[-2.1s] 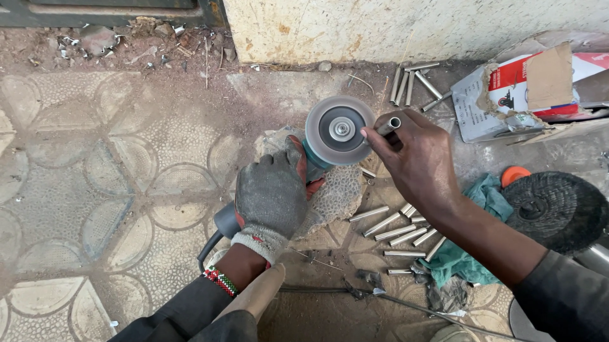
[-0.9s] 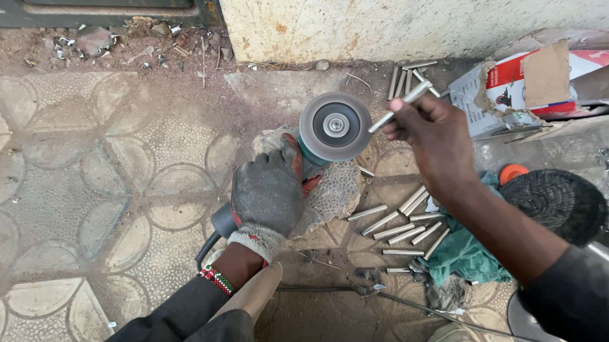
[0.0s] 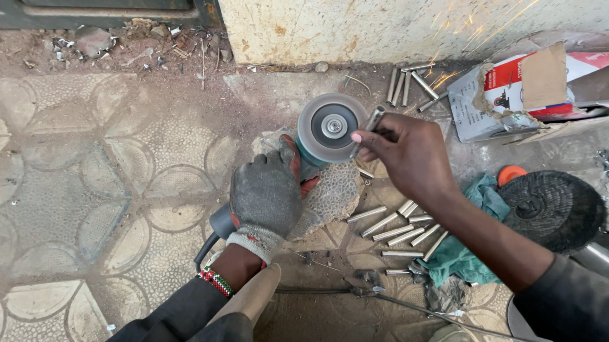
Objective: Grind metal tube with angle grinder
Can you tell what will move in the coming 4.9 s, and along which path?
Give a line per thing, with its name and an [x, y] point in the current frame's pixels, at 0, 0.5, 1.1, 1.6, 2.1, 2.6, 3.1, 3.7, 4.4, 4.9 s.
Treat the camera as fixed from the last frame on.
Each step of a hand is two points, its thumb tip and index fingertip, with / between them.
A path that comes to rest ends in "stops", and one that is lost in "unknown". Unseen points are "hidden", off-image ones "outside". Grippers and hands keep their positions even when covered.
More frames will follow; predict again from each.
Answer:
teal angle grinder: [304, 161] [303, 161] [305, 164] [289, 174] [279, 169] [270, 169] [292, 168] [405, 181] [394, 192] [401, 196]
short steel tube: [367, 131] [400, 111] [386, 107] [309, 111] [240, 181] [215, 182] [235, 200] [246, 134] [255, 145] [303, 171]
left hand: [316, 179]/[284, 138] [316, 180]/[284, 137] [319, 184]/[286, 139] [288, 206]/[269, 160] [223, 186]/[252, 173] [252, 175]/[228, 180] [259, 188]/[262, 197] [237, 128]/[260, 104] [227, 163]/[252, 93] [278, 196]/[295, 181]
right hand: [359, 139]/[364, 148] [402, 89]/[406, 108] [380, 104]/[377, 110] [303, 112]/[296, 129] [230, 203]/[240, 204] [275, 202]/[295, 195] [277, 202]/[302, 188] [407, 210]/[409, 173] [393, 209]/[390, 192] [402, 206]/[397, 188]

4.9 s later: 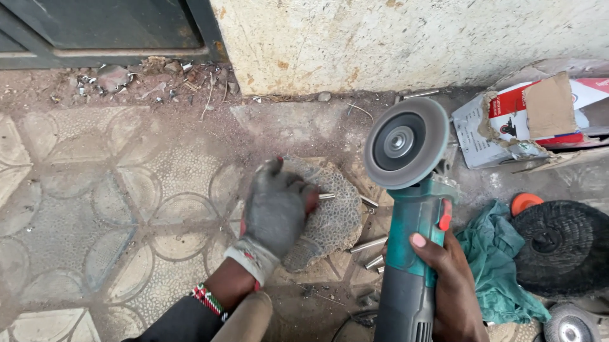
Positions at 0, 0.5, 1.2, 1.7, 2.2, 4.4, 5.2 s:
teal angle grinder: [417, 224] [392, 231] [387, 247] [388, 250] [401, 251] [404, 268] [416, 256]
short steel tube: [319, 197] [317, 189] [320, 184] [317, 187] [318, 186] [325, 196] [324, 201]
left hand: [295, 221]/[311, 207] [310, 190]/[328, 185] [319, 182]/[331, 178] [318, 185]/[327, 177] [315, 185]/[323, 184] [303, 189]/[307, 201] [320, 212]/[336, 190]
right hand: [418, 235]/[413, 216] [390, 241]/[386, 220] [366, 267]/[423, 197] [366, 272]/[416, 200] [386, 283]/[434, 203] [389, 301]/[425, 214] [392, 277]/[455, 207]

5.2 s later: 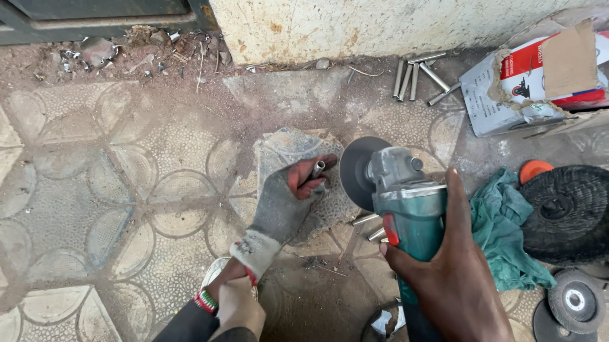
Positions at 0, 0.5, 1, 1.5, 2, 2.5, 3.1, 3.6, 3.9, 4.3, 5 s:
teal angle grinder: [411, 220] [404, 214] [409, 214] [405, 215] [399, 220] [401, 222] [512, 222] [553, 209] [541, 212] [486, 217] [406, 224]
short steel tube: [317, 170] [335, 203] [332, 207] [327, 197] [314, 192] [312, 192] [385, 140] [471, 74] stops
short steel tube: [364, 219] [364, 219] [364, 219] [364, 219] [364, 219] [364, 219] [364, 219] [352, 196] [346, 184] [336, 165] [305, 177]
left hand: [314, 182]/[331, 160] [337, 219]/[356, 211] [335, 213]/[340, 211] [323, 197]/[309, 211] [321, 197]/[301, 204] [305, 196]/[297, 215] [391, 156]/[389, 170] [359, 216]/[368, 204] [370, 229]/[383, 204] [325, 174]/[355, 158] [286, 187]/[311, 158]
right hand: [385, 242]/[452, 169] [377, 235]/[441, 162] [380, 238]/[448, 161] [378, 243]/[450, 158] [368, 240]/[449, 153] [373, 240]/[462, 160] [447, 228]/[556, 153] [470, 227]/[585, 152] [468, 225]/[586, 145] unknown

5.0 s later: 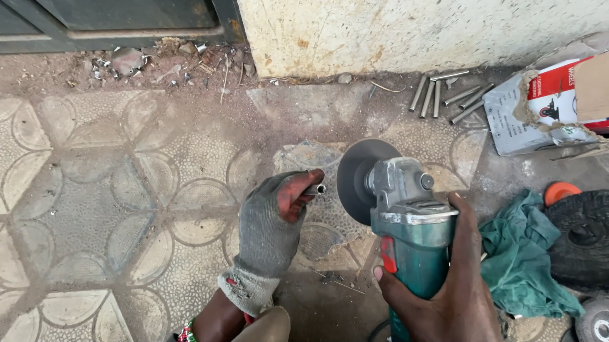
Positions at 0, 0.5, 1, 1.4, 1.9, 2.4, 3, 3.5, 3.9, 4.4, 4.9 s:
teal angle grinder: [413, 241] [404, 251] [403, 254] [413, 257] [402, 252] [432, 242] [420, 238] [408, 245] [409, 249] [395, 254] [392, 257]
short steel tube: [314, 190] [307, 187] [305, 178] [311, 182] [320, 172] [320, 174] [319, 183] [304, 174] [297, 175] [285, 172] [279, 169]
left hand: [295, 199]/[320, 172] [299, 188]/[320, 180] [296, 179]/[316, 166] [307, 174]/[308, 171] [304, 162]/[316, 153] [300, 187]/[332, 161] [291, 204]/[329, 169] [294, 188]/[325, 169] [296, 170]/[304, 161] [279, 164]/[282, 175] [271, 166]/[284, 164]
right hand: [370, 262]/[458, 172] [373, 264]/[463, 173] [379, 266]/[471, 174] [377, 264]/[475, 168] [383, 270]/[477, 178] [393, 277]/[487, 188] [365, 266]/[458, 154] [355, 285]/[435, 172] [357, 294]/[432, 174] [377, 307]/[434, 197] [367, 305]/[427, 194]

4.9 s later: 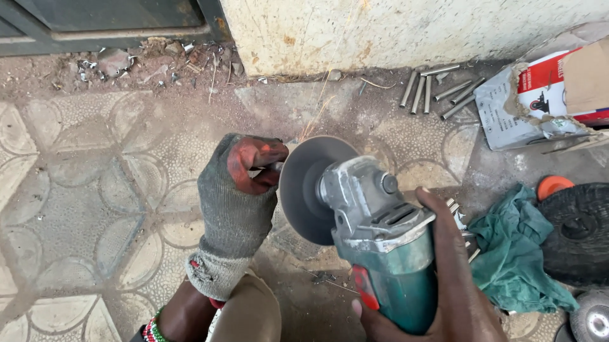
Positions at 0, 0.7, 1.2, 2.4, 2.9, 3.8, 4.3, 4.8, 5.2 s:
teal angle grinder: [386, 255] [391, 260] [397, 256] [406, 244] [402, 249] [393, 263] [395, 262] [390, 262] [395, 262]
short steel tube: [274, 166] [277, 161] [279, 167] [294, 173] [291, 171] [284, 185] [288, 178] [285, 172] [285, 171]
left hand: [265, 164]/[279, 161] [270, 161]/[282, 153] [284, 165]/[288, 157] [272, 178]/[303, 151] [269, 183]/[302, 157] [270, 193]/[311, 161] [274, 186]/[309, 163] [264, 183]/[300, 156] [268, 175]/[299, 158]
right hand: [361, 304]/[422, 189] [365, 310]/[422, 190] [373, 309]/[448, 193] [379, 301]/[447, 184] [365, 301]/[429, 169] [354, 272]/[410, 153] [366, 302]/[422, 174] [360, 309]/[415, 181] [370, 309]/[419, 187]

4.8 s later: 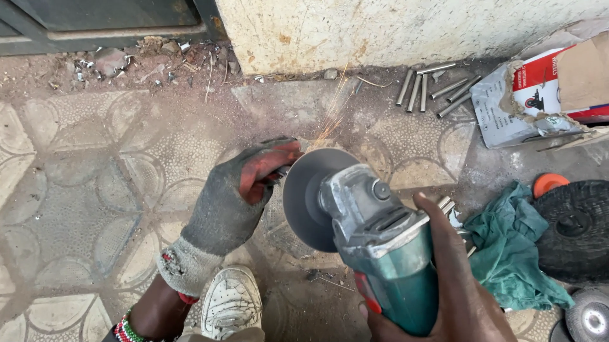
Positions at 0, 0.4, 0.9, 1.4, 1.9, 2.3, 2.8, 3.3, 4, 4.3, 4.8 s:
teal angle grinder: [386, 258] [392, 259] [381, 263] [383, 263] [388, 265] [381, 263] [380, 265] [383, 264] [405, 246] [396, 234] [397, 226]
short steel tube: [282, 171] [282, 170] [276, 173] [279, 174] [275, 173] [278, 179] [278, 182] [278, 185] [289, 176] [302, 190] [300, 187]
left hand: [261, 182]/[297, 155] [265, 174]/[296, 156] [273, 172]/[294, 154] [262, 180]/[294, 158] [262, 173]/[293, 164] [260, 184]/[293, 169] [267, 191]/[296, 174] [273, 189]/[300, 177] [294, 191]/[309, 189] [304, 196]/[314, 210] [306, 202]/[316, 209]
right hand: [357, 306]/[410, 178] [367, 306]/[414, 184] [355, 308]/[405, 176] [355, 308]/[404, 174] [357, 304]/[410, 175] [357, 303]/[412, 177] [362, 302]/[419, 178] [369, 294]/[430, 173] [386, 293]/[447, 190] [375, 274]/[436, 179] [372, 263]/[436, 172]

